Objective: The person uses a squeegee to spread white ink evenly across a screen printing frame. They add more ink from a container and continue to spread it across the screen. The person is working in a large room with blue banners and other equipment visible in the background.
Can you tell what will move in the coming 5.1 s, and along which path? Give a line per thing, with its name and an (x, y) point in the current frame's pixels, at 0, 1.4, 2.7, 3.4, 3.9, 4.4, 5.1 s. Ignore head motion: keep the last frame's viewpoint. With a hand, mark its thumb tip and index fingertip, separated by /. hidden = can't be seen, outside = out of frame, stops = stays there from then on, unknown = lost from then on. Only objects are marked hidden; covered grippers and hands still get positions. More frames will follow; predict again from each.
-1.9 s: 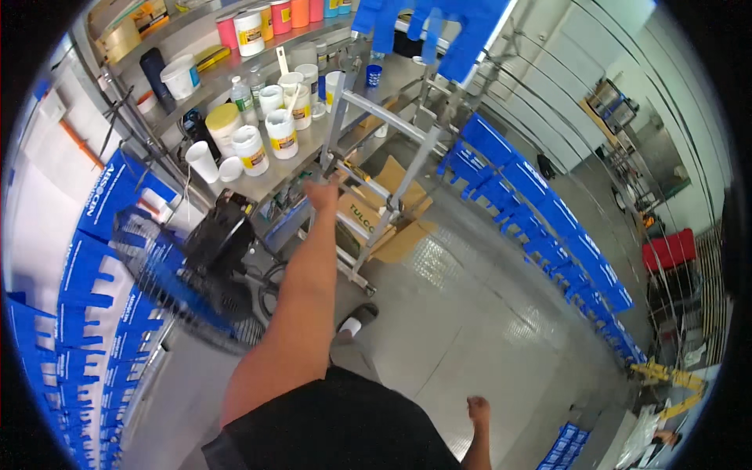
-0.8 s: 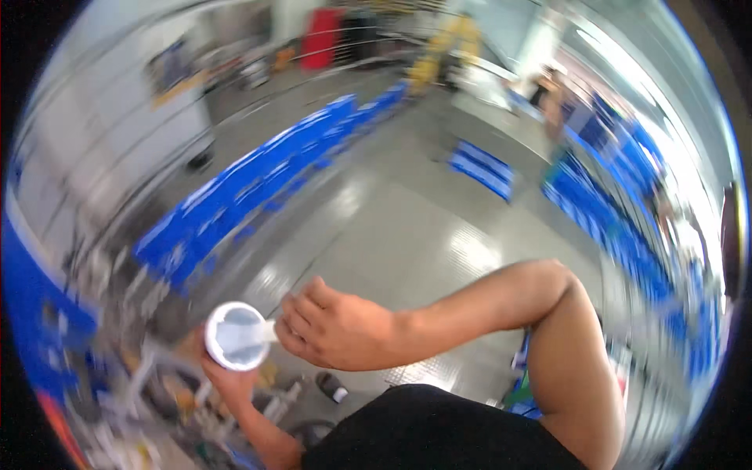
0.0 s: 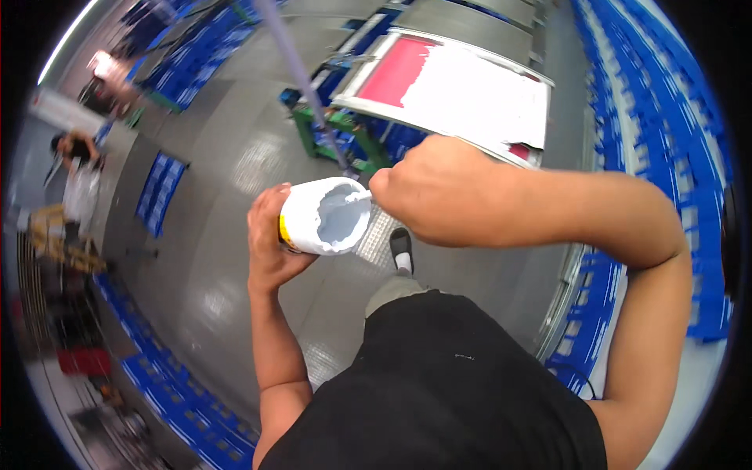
white ink jar with yellow label: (322, 216) (429, 167) (423, 214) (392, 238) (394, 252) (334, 237) (241, 397)
white ink spatula: (351, 199) (487, 45) (475, 55) (460, 102) (480, 60) (399, 92) (211, 392)
left hand: (317, 243)/(289, 194) (443, 199)/(396, 203) (440, 232)/(391, 251) (415, 251)/(363, 266) (414, 265)/(364, 283) (356, 258)/(310, 254) (269, 365)/(246, 393)
right hand: (414, 206)/(414, 193) (500, 61)/(492, 58) (496, 72)/(486, 63) (488, 117)/(475, 106) (494, 77)/(490, 69) (464, 79)/(440, 72) (189, 332)/(166, 336)

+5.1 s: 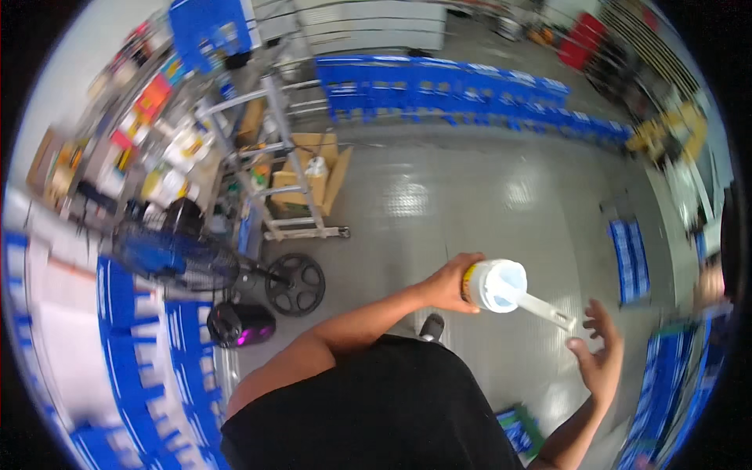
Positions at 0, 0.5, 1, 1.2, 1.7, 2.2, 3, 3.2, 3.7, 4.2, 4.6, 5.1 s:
white ink jar with yellow label: (495, 286) (245, 159) hidden hidden hidden hidden hidden hidden hidden hidden hidden hidden
white ink spatula: (535, 305) (229, 132) hidden hidden hidden hidden hidden hidden hidden hidden hidden hidden
left hand: (477, 308)/(485, 258) (262, 163)/(235, 169) (238, 144)/(231, 143) (283, 144)/(278, 140) (419, 270)/(411, 267) (384, 449)/(389, 445) outside outside outside outside outside outside
right hand: (570, 340)/(593, 305) (483, 295)/(488, 293) (431, 243)/(440, 243) (427, 250)/(437, 252) (369, 405)/(371, 408) outside outside outside outside outside outside outside

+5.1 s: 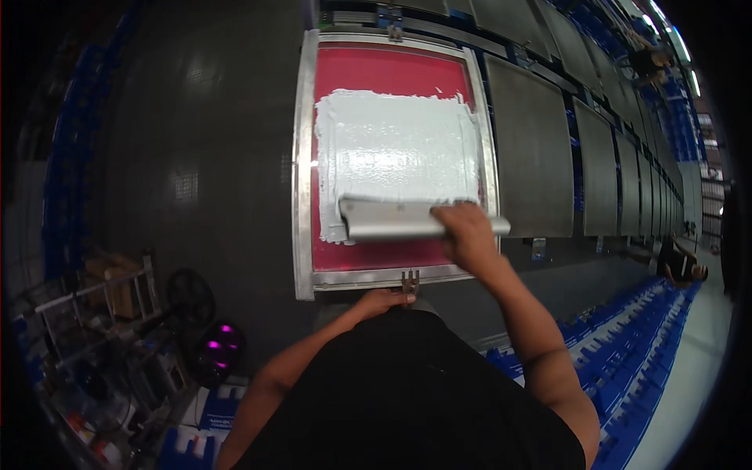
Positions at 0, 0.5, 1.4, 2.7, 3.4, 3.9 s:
aluminium squeegee: (423, 221) (396, 124) (429, 128) (408, 203) (419, 209) (411, 261)
left hand: (410, 297)/(407, 303) (413, 297)/(409, 298) (405, 298)/(404, 299) (406, 291)/(410, 295) (401, 296)/(407, 294) (391, 294)/(395, 295)
right hand: (450, 229)/(435, 208) (416, 129)/(402, 120) (440, 133)/(428, 123) (418, 201)/(433, 194) (430, 214)/(444, 195) (403, 285)/(413, 265)

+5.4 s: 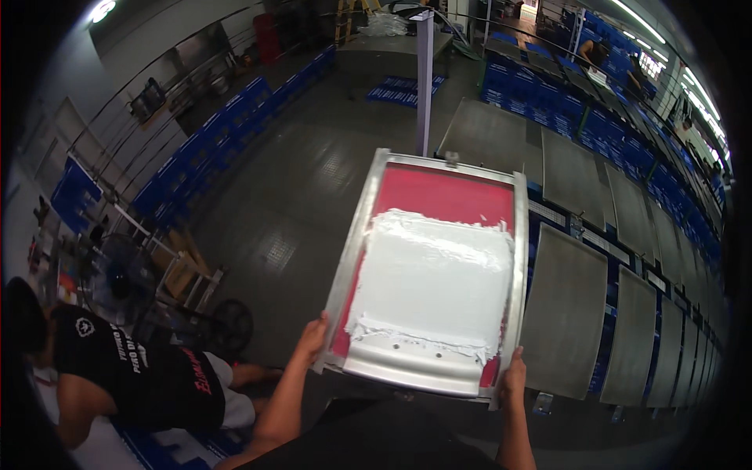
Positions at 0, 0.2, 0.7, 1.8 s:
aluminium squeegee: (414, 364) (354, 355) (281, 278) (329, 103)
screen printing frame with red mesh: (431, 273) (363, 265) (295, 204) (345, 74)
left hand: (320, 314)/(331, 325) (255, 314)/(274, 326) (210, 258)/(225, 265) (286, 91)/(290, 104)
right hand: (517, 347)/(499, 355) (461, 324)/(446, 338) (362, 240)/(358, 256) (382, 84)/(380, 99)

